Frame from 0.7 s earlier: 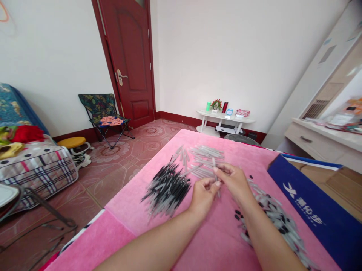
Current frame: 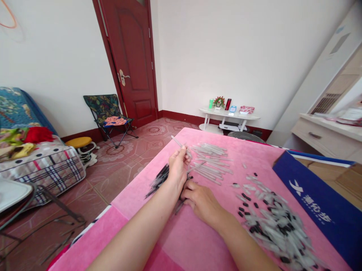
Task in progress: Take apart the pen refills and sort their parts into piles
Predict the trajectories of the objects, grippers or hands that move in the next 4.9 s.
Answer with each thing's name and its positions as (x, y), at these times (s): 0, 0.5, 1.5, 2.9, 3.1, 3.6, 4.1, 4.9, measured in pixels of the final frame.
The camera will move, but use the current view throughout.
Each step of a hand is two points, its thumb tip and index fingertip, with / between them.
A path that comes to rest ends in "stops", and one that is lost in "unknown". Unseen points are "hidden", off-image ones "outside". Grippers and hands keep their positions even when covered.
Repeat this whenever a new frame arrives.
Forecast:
translucent pen barrel: (181, 147) (194, 162) (200, 164) (200, 168) (201, 167) (203, 170) stops
black ink refill: (181, 205) (230, 159) (222, 160) hidden hidden hidden hidden hidden
small black pen tip: hidden hidden hidden hidden (242, 194) (224, 173) stops
left hand: (186, 147)/(188, 147) (197, 157)/(196, 158) (206, 164)/(205, 163) (207, 168)/(204, 168) (207, 168)/(205, 169) (210, 169)/(209, 170) stops
right hand: (186, 202)/(182, 201) (240, 158)/(241, 156) (232, 159)/(232, 157) (250, 196)/(246, 194) (248, 194)/(244, 193) (227, 174)/(224, 171) (226, 174)/(223, 171) (223, 171)/(224, 176)

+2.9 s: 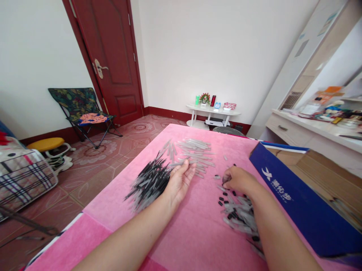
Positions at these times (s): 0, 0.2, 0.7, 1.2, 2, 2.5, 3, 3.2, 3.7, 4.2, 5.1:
translucent pen barrel: (182, 163) (183, 162) (185, 165) (186, 166) (187, 166) (186, 166) (187, 166) (187, 166) (188, 166) (191, 166) (204, 171)
small black pen tip: hidden (222, 185) (204, 167) (204, 167) (202, 167) (201, 167) (202, 167) (202, 168) (204, 169) (198, 180) hidden
translucent pen cap: hidden hidden hidden hidden hidden hidden hidden hidden hidden (219, 190) (225, 163)
left hand: (189, 163)/(187, 163) (189, 163)/(187, 164) (191, 164)/(190, 165) (191, 164)/(191, 165) (192, 165)/(191, 163) (192, 165)/(192, 164) (192, 165)/(192, 165) (192, 165)/(193, 165) (193, 166)/(194, 166) (193, 166)/(197, 165) (198, 170)/(203, 171)
right hand: (229, 186)/(226, 185) (228, 184)/(224, 183) (207, 167)/(205, 165) (207, 167)/(204, 165) (204, 164)/(205, 169) (203, 165)/(205, 170) (203, 164)/(204, 174) (203, 164)/(205, 174) (203, 164)/(206, 176) (223, 188)/(223, 186) (223, 163)/(221, 162)

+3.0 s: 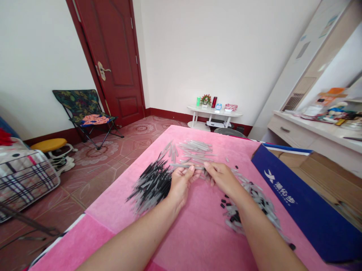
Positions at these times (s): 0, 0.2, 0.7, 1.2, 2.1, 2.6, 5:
translucent pen barrel: (189, 167) (189, 167) (190, 168) (193, 167) (206, 173) (206, 173) hidden
small black pen tip: (204, 169) (204, 169) (206, 171) (200, 182) hidden hidden hidden
translucent pen cap: hidden hidden hidden (221, 192) (227, 165) (225, 167) hidden
left hand: (194, 167)/(194, 166) (194, 167)/(194, 167) (195, 168)/(196, 167) (195, 167)/(199, 167) (200, 172)/(205, 173) (199, 172)/(204, 175) (195, 167)/(202, 175)
right hand: (205, 166)/(206, 176) (205, 166)/(206, 175) (205, 165)/(208, 178) (225, 191)/(225, 188) (225, 165)/(223, 163) (225, 168)/(222, 169) (251, 173)/(250, 173)

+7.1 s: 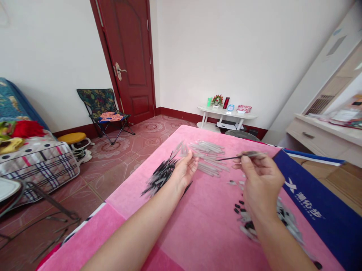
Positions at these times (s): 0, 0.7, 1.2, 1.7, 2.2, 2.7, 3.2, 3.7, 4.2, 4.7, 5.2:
translucent pen barrel: (191, 157) (199, 161) (197, 162) (198, 162) (199, 164) (202, 167) stops
black ink refill: (233, 157) (224, 160) hidden hidden hidden hidden hidden hidden hidden hidden hidden
small black pen tip: hidden hidden hidden (245, 197) (229, 171) (224, 171) (224, 172) (223, 172) (224, 173) (223, 172) (220, 173)
left hand: (192, 151)/(193, 154) (201, 158)/(201, 159) (201, 159)/(201, 160) (201, 160)/(201, 161) (203, 162)/(202, 164) (205, 162)/(204, 165) stops
right hand: (244, 158)/(245, 155) (229, 161)/(229, 157) (236, 184)/(232, 182) (249, 197)/(248, 196) (228, 173)/(231, 172) (224, 174)/(223, 170) (224, 175)/(223, 172) (224, 175)/(223, 172) (224, 175)/(223, 170) (223, 170)/(223, 174) (221, 170)/(221, 173)

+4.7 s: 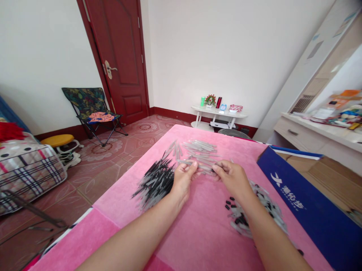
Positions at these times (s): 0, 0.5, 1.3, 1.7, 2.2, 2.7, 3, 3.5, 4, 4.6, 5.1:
translucent pen barrel: (196, 167) (195, 167) (196, 167) (195, 167) (194, 167) (195, 166) (197, 170) (195, 170) (193, 168) (200, 173) (208, 176)
small black pen tip: (213, 170) (211, 171) (212, 171) (210, 170) (209, 171) (208, 175) (198, 186) (202, 183) (204, 177) hidden hidden
translucent pen cap: hidden hidden hidden hidden hidden hidden hidden hidden hidden (225, 177) (227, 169)
left hand: (197, 163)/(197, 164) (196, 163)/(196, 163) (196, 163)/(197, 164) (197, 164)/(198, 164) (196, 164)/(193, 163) (196, 164)/(196, 160) (198, 165)/(201, 161) (196, 165)/(195, 165) (194, 165)/(192, 163) (204, 171)/(205, 167) (211, 181)/(211, 175)
right hand: (213, 168)/(214, 172) (211, 168)/(212, 171) (212, 168)/(214, 179) (211, 169)/(212, 179) (210, 169)/(213, 178) (214, 165)/(214, 180) (234, 178)/(234, 178) (214, 184)/(213, 182) (205, 179)/(208, 185) (226, 182)/(223, 178) (229, 172)/(226, 171)

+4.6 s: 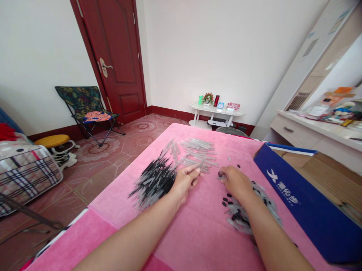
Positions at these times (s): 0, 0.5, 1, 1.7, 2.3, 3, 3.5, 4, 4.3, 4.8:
translucent pen barrel: (197, 171) (205, 174) (207, 175) (207, 178) (207, 181) hidden hidden hidden hidden hidden
translucent pen cap: (222, 175) (224, 166) (221, 170) (218, 174) (213, 181) hidden hidden hidden hidden hidden
translucent pen barrel: hidden hidden hidden hidden hidden hidden hidden (199, 164) (207, 169) (196, 162)
left hand: (201, 169)/(202, 165) (208, 178)/(208, 173) (209, 180)/(210, 175) (206, 182)/(208, 178) (209, 185)/(210, 186) (203, 172)/(207, 177) (196, 164)/(202, 170) (199, 166)/(205, 173) (202, 168)/(205, 174) (200, 163)/(204, 166)
right hand: (223, 180)/(220, 176) (225, 169)/(222, 168) (224, 171)/(220, 171) (220, 174)/(216, 176) (213, 183)/(210, 184) unknown

